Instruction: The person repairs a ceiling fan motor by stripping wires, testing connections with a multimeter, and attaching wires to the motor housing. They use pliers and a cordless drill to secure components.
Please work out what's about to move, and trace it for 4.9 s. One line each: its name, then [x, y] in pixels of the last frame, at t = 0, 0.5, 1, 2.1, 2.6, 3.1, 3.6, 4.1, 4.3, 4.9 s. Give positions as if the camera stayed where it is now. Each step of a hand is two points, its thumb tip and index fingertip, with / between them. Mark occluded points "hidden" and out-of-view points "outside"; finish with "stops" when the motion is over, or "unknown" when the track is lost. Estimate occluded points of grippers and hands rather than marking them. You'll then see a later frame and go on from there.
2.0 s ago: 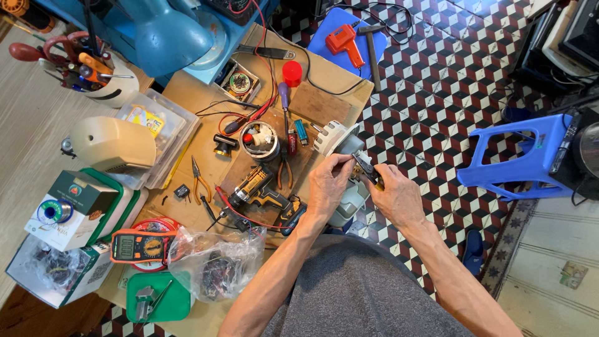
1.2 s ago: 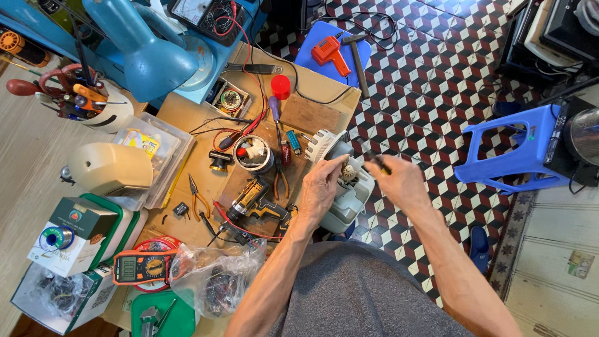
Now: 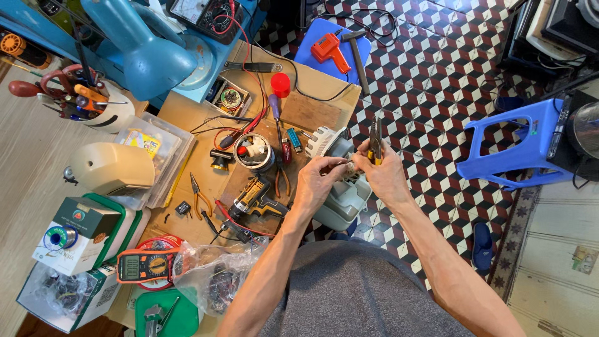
yellow-handled wire stripper: [376, 148] [430, 161] [367, 167] [393, 153] [381, 158] [368, 171] stops
right hand: [355, 156]/[360, 152] [427, 168]/[438, 171] [363, 178]/[371, 160] [385, 160]/[397, 149] [378, 167]/[389, 152] [366, 181]/[375, 164] [368, 180]/[376, 166] [368, 180]/[379, 166] [365, 183]/[376, 169] [362, 181]/[364, 183]

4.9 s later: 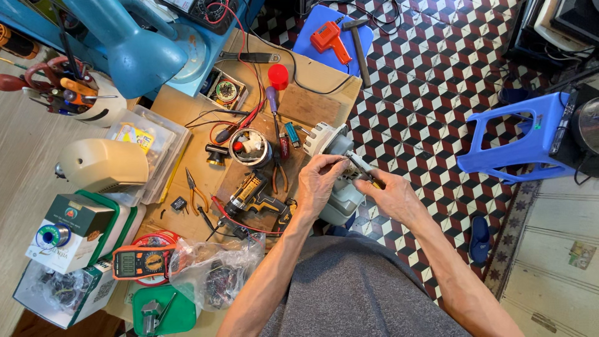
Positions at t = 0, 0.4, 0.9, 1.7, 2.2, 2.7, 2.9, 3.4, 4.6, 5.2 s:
yellow-handled wire stripper: [368, 174] [369, 174] [372, 174] [367, 175] [368, 173] [369, 174] [370, 174] [369, 173] [385, 217] [282, 179]
left hand: [345, 165]/[346, 161] [346, 166]/[345, 162] [345, 165]/[346, 161] [347, 166]/[347, 162] [346, 165]/[347, 161] [348, 165]/[349, 162] [348, 166]/[348, 162] [349, 166]/[346, 161] [339, 158]/[339, 146] [278, 244]/[281, 232]
right hand: [359, 183]/[361, 184] [359, 184]/[370, 187] [365, 186]/[377, 174] [361, 186]/[373, 183] [361, 186]/[373, 177] [359, 186]/[372, 183] [360, 184]/[374, 182] [364, 183]/[378, 178] [388, 226]/[392, 233] [297, 220]/[304, 203]

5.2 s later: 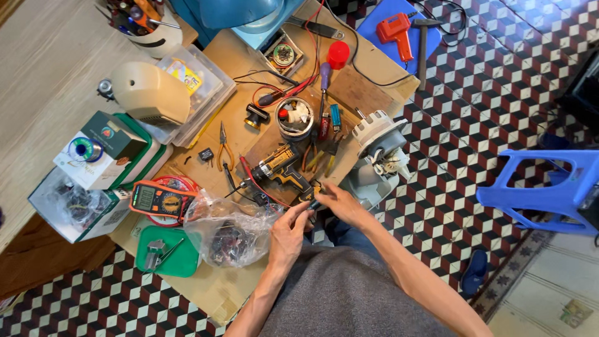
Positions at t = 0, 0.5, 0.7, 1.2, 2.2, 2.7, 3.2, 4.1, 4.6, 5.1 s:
left hand: [306, 212]/[309, 201] [356, 151]/[357, 146] [349, 114]/[352, 118] [360, 101]/[363, 110] [353, 111]/[355, 121] [355, 113]/[356, 122] [365, 120]/[365, 129] [365, 118]/[372, 118] [369, 117]/[363, 122] [364, 117]/[368, 120]
right hand: [321, 196]/[329, 182] [426, 172]/[418, 170] [435, 183]/[426, 181] [443, 192]/[432, 193] [384, 176]/[424, 136] [374, 159]/[403, 129] [379, 164]/[403, 137] [378, 168]/[406, 145] [374, 164]/[404, 139] [373, 164]/[401, 137]

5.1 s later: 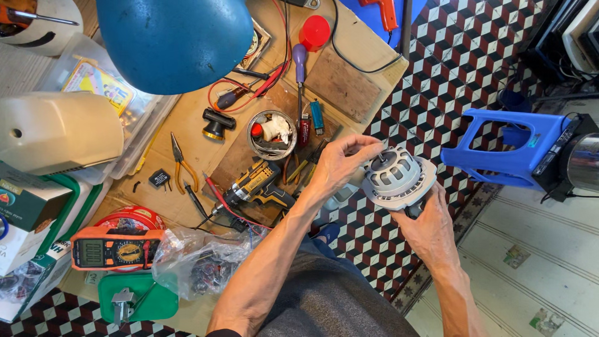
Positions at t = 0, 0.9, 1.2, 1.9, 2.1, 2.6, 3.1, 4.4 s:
grey fan motor on its stand: [399, 181] [395, 173] [395, 172] [395, 169] [396, 169] [395, 168] [394, 170] [400, 174]
left hand: [377, 147]/[378, 144] [373, 145]/[379, 139] [373, 143]/[379, 140] [372, 136]/[373, 139] [372, 141]/[378, 141] [370, 135]/[370, 132] [375, 138]/[374, 142] [372, 144]/[379, 139]

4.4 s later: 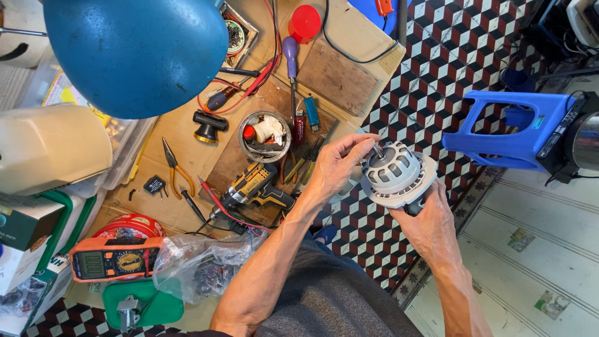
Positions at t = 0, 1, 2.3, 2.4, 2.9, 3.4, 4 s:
grey fan motor on its stand: [398, 178] [401, 175] [389, 162] [398, 169] [397, 166] [398, 160] [378, 159]
left hand: [368, 146]/[376, 140] [371, 137]/[373, 128] [381, 213]/[364, 187] [391, 221]/[374, 190] [382, 224]/[367, 200] [452, 173]/[375, 192] [441, 155]/[374, 185]
right hand: [385, 204]/[417, 167] [490, 187]/[471, 163] [447, 197]/[435, 163] [440, 203]/[426, 172] [468, 163]/[444, 150] [433, 89]/[407, 91] [372, 132]/[361, 136]

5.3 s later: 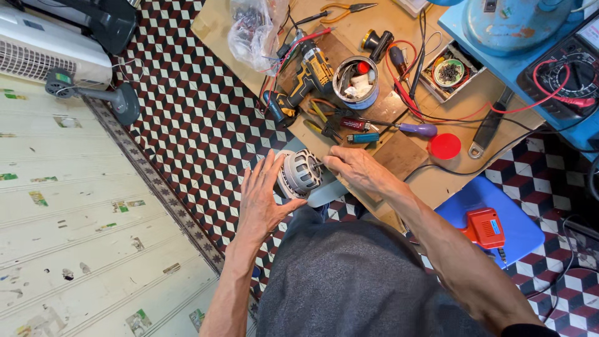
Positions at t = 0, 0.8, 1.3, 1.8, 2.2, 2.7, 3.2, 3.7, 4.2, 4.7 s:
grey fan motor on its stand: [297, 175] [300, 174] [301, 176] [305, 174] [307, 175] [304, 179] [304, 179] [299, 182] [284, 186] [281, 185]
left hand: [307, 204]/[282, 156] [311, 205]/[285, 156] [314, 206]/[282, 156] [315, 208]/[284, 155] [317, 208]/[287, 155] [317, 211]/[285, 158] [287, 225]/[251, 179] [259, 211]/[256, 186] [252, 207]/[256, 195] [252, 205]/[256, 195]
right hand: [325, 157]/[337, 169] [330, 149]/[347, 174] [345, 141]/[357, 177] [337, 153]/[342, 168] [340, 152]/[344, 167] [340, 160]/[341, 166] [350, 144]/[355, 168] [332, 155]/[334, 171] [327, 152]/[332, 166] [321, 151]/[328, 169]

